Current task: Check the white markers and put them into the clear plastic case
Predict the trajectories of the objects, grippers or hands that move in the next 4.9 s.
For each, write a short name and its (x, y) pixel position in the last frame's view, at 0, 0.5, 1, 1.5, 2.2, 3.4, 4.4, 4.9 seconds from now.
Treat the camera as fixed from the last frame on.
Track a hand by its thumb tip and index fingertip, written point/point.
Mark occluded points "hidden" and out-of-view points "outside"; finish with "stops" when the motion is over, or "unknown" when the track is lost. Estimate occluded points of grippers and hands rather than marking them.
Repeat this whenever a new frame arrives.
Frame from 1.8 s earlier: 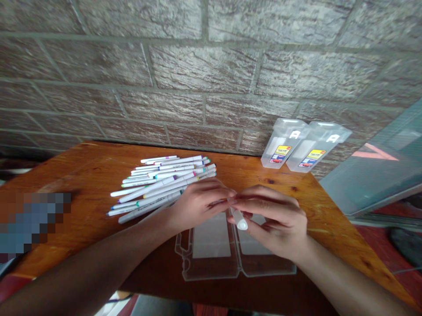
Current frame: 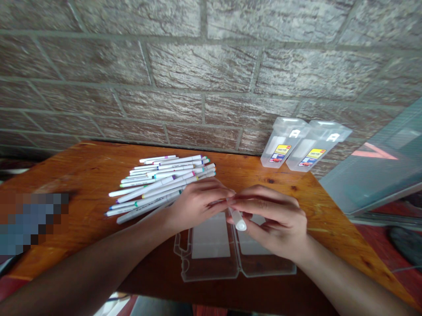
white marker with pink end: (236, 216) (236, 217) (236, 218) (236, 218) (243, 189) (237, 203) (239, 213) (237, 216)
left hand: (233, 205)/(235, 202) (233, 206)/(236, 201) (233, 206)/(236, 202) (233, 206)/(235, 202) (236, 208)/(232, 209) (243, 213)/(247, 211) (234, 206)/(240, 202) (233, 207)/(239, 204)
right hand: (234, 217)/(228, 208) (234, 217)/(228, 209) (235, 217)/(228, 208) (235, 218)/(227, 209) (245, 189)/(243, 180) (240, 184)/(238, 168) (237, 212)/(229, 201) (237, 214)/(228, 201)

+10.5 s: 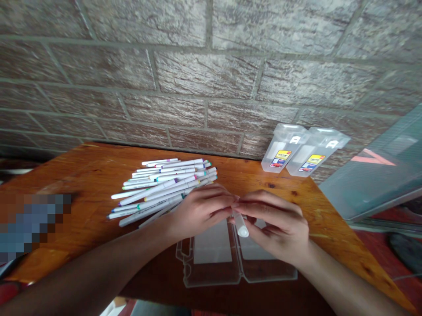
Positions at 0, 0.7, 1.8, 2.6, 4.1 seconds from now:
white marker with pink end: (239, 222) (239, 221) (248, 200) (233, 204) (239, 211)
left hand: (235, 212)/(240, 210) (237, 212)/(241, 209) (238, 217)/(243, 208) (235, 203)/(243, 190) (235, 213)/(241, 204)
right hand: (239, 219)/(231, 210) (238, 219)/(231, 209) (252, 197)/(259, 166) (240, 200)/(231, 194) (237, 209)/(227, 200)

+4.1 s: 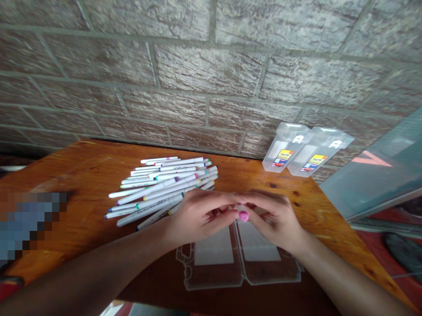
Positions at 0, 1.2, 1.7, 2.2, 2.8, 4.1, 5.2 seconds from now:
white marker with pink end: (242, 212) (240, 209) (242, 213) (245, 218) (242, 219) (196, 277) (194, 243)
left hand: (239, 213)/(244, 204) (237, 208)/(246, 202) (237, 210)/(248, 208) (240, 216)/(251, 213) (232, 210)/(247, 205) (216, 245)/(210, 251) (187, 301)/(199, 290)
right hand: (240, 209)/(230, 200) (245, 187)/(237, 183) (245, 185)/(234, 187) (240, 194)/(237, 196) (239, 195)/(237, 190) (196, 226)/(198, 222) (192, 226)/(196, 221)

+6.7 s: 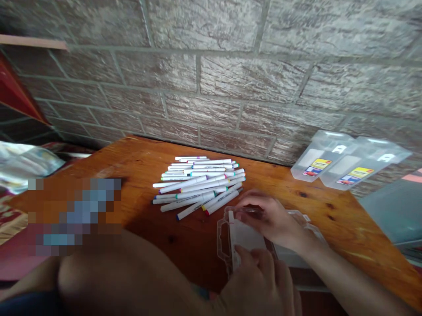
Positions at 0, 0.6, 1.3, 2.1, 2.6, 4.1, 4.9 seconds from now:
left hand: (286, 287)/(275, 274) (284, 299)/(268, 290) (281, 299)/(266, 286) (276, 291)/(267, 276) (282, 298)/(267, 284) (276, 297)/(265, 290) (279, 295)/(267, 290)
right hand: (237, 214)/(236, 215) (233, 220)/(227, 211) (234, 222)/(229, 212) (237, 217)/(232, 208) stops

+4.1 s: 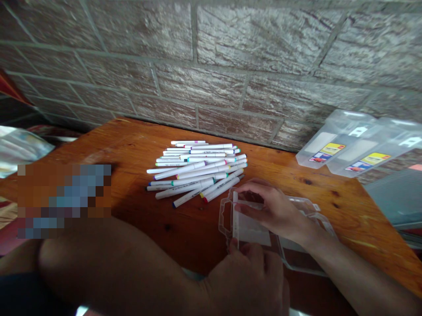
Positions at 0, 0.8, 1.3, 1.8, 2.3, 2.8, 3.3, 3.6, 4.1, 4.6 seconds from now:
left hand: (275, 284)/(264, 276) (279, 282)/(266, 276) (289, 287)/(268, 278) (287, 283)/(266, 273) (283, 230)/(275, 228) (224, 146)/(219, 154) (214, 147)/(212, 151) (213, 151)/(214, 154) (213, 150)/(212, 155) (204, 162)/(210, 162)
right hand: (237, 205)/(233, 195) (237, 205)/(234, 196) (247, 197)/(235, 196) (252, 198)/(236, 191) (255, 193)/(247, 188) (288, 160)/(286, 171) (283, 164)/(300, 184) (275, 169)/(291, 187) (274, 170)/(290, 186) (272, 171)/(285, 187)

